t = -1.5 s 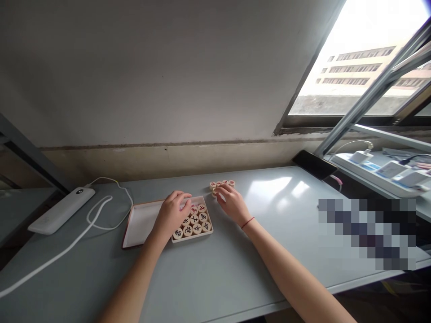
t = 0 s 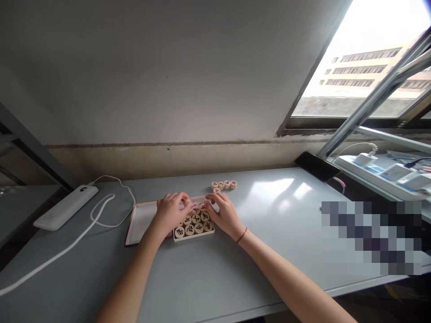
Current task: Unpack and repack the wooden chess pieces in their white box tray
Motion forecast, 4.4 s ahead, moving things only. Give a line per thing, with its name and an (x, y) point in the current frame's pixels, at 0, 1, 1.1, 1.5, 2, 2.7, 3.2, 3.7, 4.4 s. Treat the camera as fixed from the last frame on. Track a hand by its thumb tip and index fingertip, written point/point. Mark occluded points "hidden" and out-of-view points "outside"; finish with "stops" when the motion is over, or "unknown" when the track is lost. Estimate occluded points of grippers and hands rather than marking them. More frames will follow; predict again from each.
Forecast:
round wooden piece, red character: hidden (203, 200) (207, 205) (232, 189) (223, 192) stops
round wooden piece, red character: hidden hidden hidden hidden hidden hidden (204, 200) (231, 192) (230, 191)
round wooden piece, red character: hidden hidden hidden hidden hidden hidden hidden (195, 196) (234, 186)
left hand: (190, 202)/(189, 204) (205, 205)/(205, 196) (209, 207)/(210, 199) (204, 206)/(207, 196) (202, 205)/(206, 198) (194, 207)/(195, 213) (205, 201)/(203, 201) (198, 199)/(197, 191) (207, 207)/(208, 197)
right hand: (206, 202)/(205, 200) (219, 193)/(216, 197) (211, 199)/(209, 203) (229, 186)/(228, 191) (227, 195)/(228, 194) (216, 201)/(212, 199) (208, 202)/(205, 201) (234, 188)/(234, 190) (234, 184)/(234, 186)

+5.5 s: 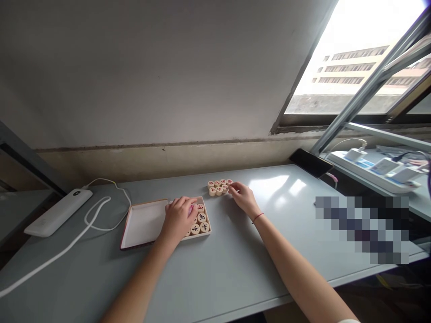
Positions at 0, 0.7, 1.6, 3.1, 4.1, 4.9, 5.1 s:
round wooden piece, red character: hidden hidden (197, 199) (233, 189) stops
round wooden piece, black character: hidden hidden hidden hidden (177, 217) (214, 201) (214, 201)
left hand: (195, 206)/(198, 203) (202, 209)/(199, 214) (198, 203)/(199, 196) (196, 201)/(200, 197) (181, 219)/(182, 220) (190, 214)/(189, 205) (197, 219)/(198, 210)
right hand: (231, 188)/(228, 189) (209, 205)/(204, 206) (233, 187)/(235, 190) (232, 192)/(237, 197) (204, 209)/(202, 213) (213, 199)/(221, 208) (197, 213)/(201, 222)

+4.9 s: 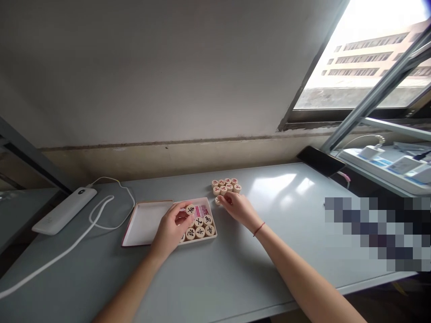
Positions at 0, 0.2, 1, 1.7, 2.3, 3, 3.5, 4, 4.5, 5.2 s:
round wooden piece, black character: (191, 210) (199, 214) (219, 196) stops
round wooden piece, black character: hidden hidden hidden hidden hidden (193, 212) (199, 214) (229, 199) stops
round wooden piece, black character: hidden hidden hidden hidden hidden hidden hidden (198, 214) (202, 216) (228, 195)
left hand: (194, 214)/(192, 204) (201, 219)/(202, 209) (195, 216)/(199, 210) (192, 214)/(195, 210) (190, 221)/(192, 228) (190, 218)/(194, 214) (198, 219)/(198, 215) (198, 218)/(199, 208) (202, 220)/(203, 211) (174, 220)/(178, 209)
right hand: (217, 198)/(225, 207) (202, 213)/(206, 222) (217, 201)/(230, 208) (223, 201)/(222, 197) (205, 211)/(211, 221) (205, 215)/(203, 217) (202, 220)/(203, 221) (233, 198)/(239, 202) (202, 221)/(213, 225) (228, 199)/(238, 206)

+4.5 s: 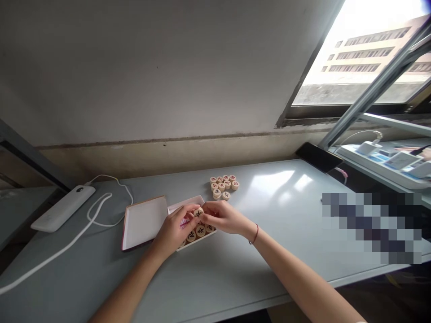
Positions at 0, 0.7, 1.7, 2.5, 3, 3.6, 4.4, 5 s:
round wooden piece, black character: (199, 213) (226, 192) stops
round wooden piece, black character: (195, 216) (195, 216) hidden (198, 213) (231, 187) hidden hidden hidden
round wooden piece, black character: hidden (196, 222) hidden hidden (192, 207) (201, 215) (232, 193) (232, 191)
left hand: (199, 217)/(200, 209) (172, 218)/(176, 207) (195, 217)/(199, 218) (196, 216)/(198, 215) (193, 212)/(194, 207) (203, 220)/(202, 212) (201, 225)/(203, 213) (200, 225)/(203, 214)
right hand: (199, 218)/(210, 222) (225, 196)/(235, 203) (207, 217)/(202, 215) (204, 219)/(201, 212) (233, 188)/(234, 196) (212, 205)/(219, 213) (234, 193)/(244, 200) (232, 198)/(238, 200)

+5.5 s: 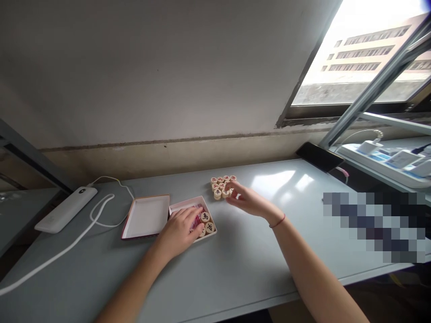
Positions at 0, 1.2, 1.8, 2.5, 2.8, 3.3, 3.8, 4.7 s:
round wooden piece, black character: (205, 216) (244, 188) (240, 193) (240, 193) hidden hidden hidden hidden
round wooden piece, black character: hidden (196, 211) (206, 218) (241, 189) stops
round wooden piece, black character: hidden hidden hidden (181, 235) (181, 235) (181, 235) (183, 233) (221, 204)
left hand: (202, 223)/(205, 210) (196, 214)/(200, 209) (209, 222)/(209, 214) (175, 216)/(174, 204) (173, 217)/(175, 202) (176, 213)/(180, 204) (184, 235)/(186, 233) (195, 216)/(194, 209)
right hand: (226, 200)/(223, 194) (242, 190)/(250, 197) (214, 212)/(217, 219) (244, 191)/(251, 197) (242, 197)/(248, 199) (211, 211)/(207, 212) (214, 213)/(212, 219) (221, 203)/(227, 209)

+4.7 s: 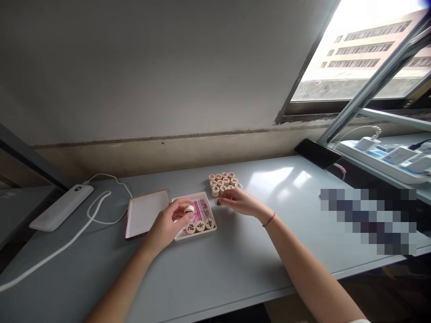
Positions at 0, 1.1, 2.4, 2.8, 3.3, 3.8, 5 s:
round wooden piece, black character: (189, 209) (219, 202) (217, 197) stops
round wooden piece, black character: (191, 228) hidden (190, 228) (195, 218) (228, 200) hidden hidden
round wooden piece, black character: hidden hidden hidden hidden (187, 207) (202, 216) (227, 197)
left hand: (193, 214)/(192, 207) (198, 219)/(201, 214) (191, 231)/(189, 231) (197, 221)/(196, 217) (189, 210)/(193, 205) (203, 222)/(204, 212) (199, 219)/(204, 213)
right hand: (219, 201)/(225, 207) (221, 202)/(230, 207) (214, 213)/(208, 217) (204, 219)/(205, 219) (232, 199)/(239, 202) (207, 215)/(214, 221) (225, 206)/(236, 205)

